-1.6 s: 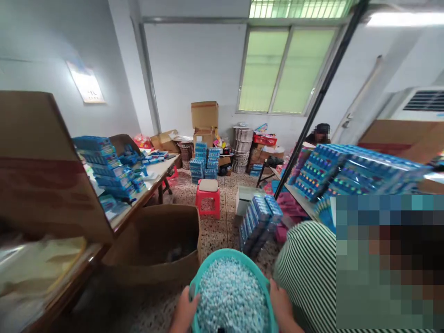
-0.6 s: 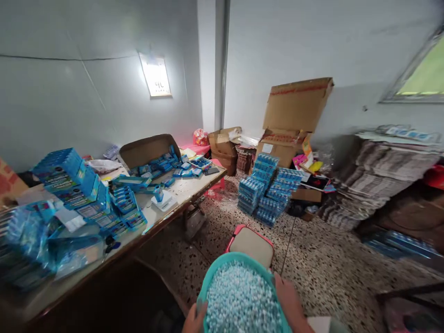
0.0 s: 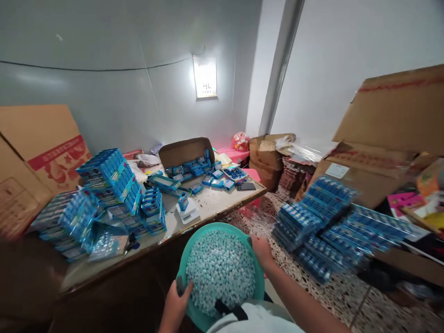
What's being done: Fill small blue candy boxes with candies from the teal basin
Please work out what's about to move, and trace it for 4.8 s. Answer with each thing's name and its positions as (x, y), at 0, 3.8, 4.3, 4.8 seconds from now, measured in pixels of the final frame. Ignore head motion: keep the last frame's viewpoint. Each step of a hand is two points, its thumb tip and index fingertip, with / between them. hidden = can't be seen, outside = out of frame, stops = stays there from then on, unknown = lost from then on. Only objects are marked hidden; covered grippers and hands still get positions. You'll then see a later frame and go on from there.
teal basin of candies: (221, 273) (217, 191) stops

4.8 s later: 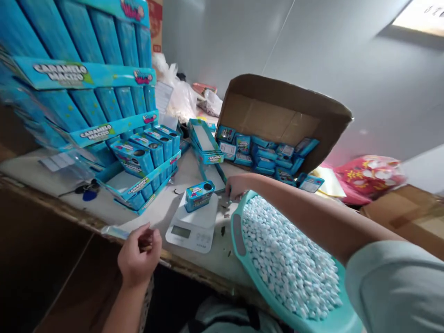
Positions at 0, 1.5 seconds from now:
right hand: (232, 197)/(228, 196) (222, 204)/(227, 201)

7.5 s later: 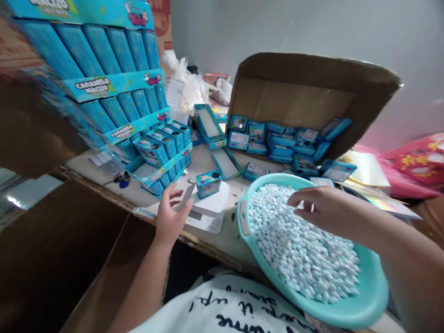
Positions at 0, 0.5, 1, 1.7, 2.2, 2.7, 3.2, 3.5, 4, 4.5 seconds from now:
small blue candy box: (208, 183) (182, 183) (185, 189) (185, 189) (185, 189) (185, 186) (183, 186) (181, 186) (180, 189) (181, 196)
left hand: (191, 198)/(177, 182) (188, 184)/(183, 185) (209, 229)/(209, 217) (208, 229)/(211, 221) (198, 226)/(192, 230) (194, 198)/(183, 189) (188, 194)/(179, 189) (187, 195)/(180, 190) (183, 198)/(177, 195) (186, 200)/(174, 195)
right hand: (299, 210)/(292, 212) (281, 229)/(275, 220) (284, 238)/(276, 226) (282, 244)/(274, 228) (289, 235)/(280, 232) (280, 233)/(277, 206) (283, 238)/(279, 221) (288, 239)/(284, 233) (299, 232)/(289, 226) (290, 248)/(286, 215)

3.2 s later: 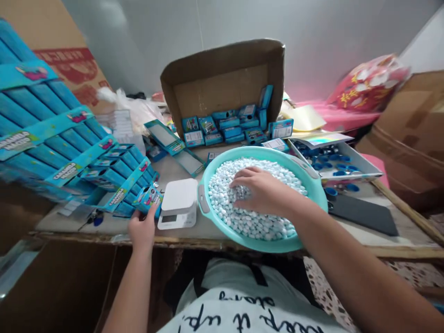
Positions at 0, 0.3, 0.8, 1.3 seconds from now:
small blue candy box: (148, 199) (145, 199) (145, 202) (145, 208)
left hand: (155, 203)/(149, 203) (153, 205)/(149, 203) (151, 209)/(147, 209) (152, 210)/(140, 210)
right hand: (235, 202)/(230, 189) (238, 200)/(235, 197) (243, 190)/(236, 189) (235, 206)/(226, 182)

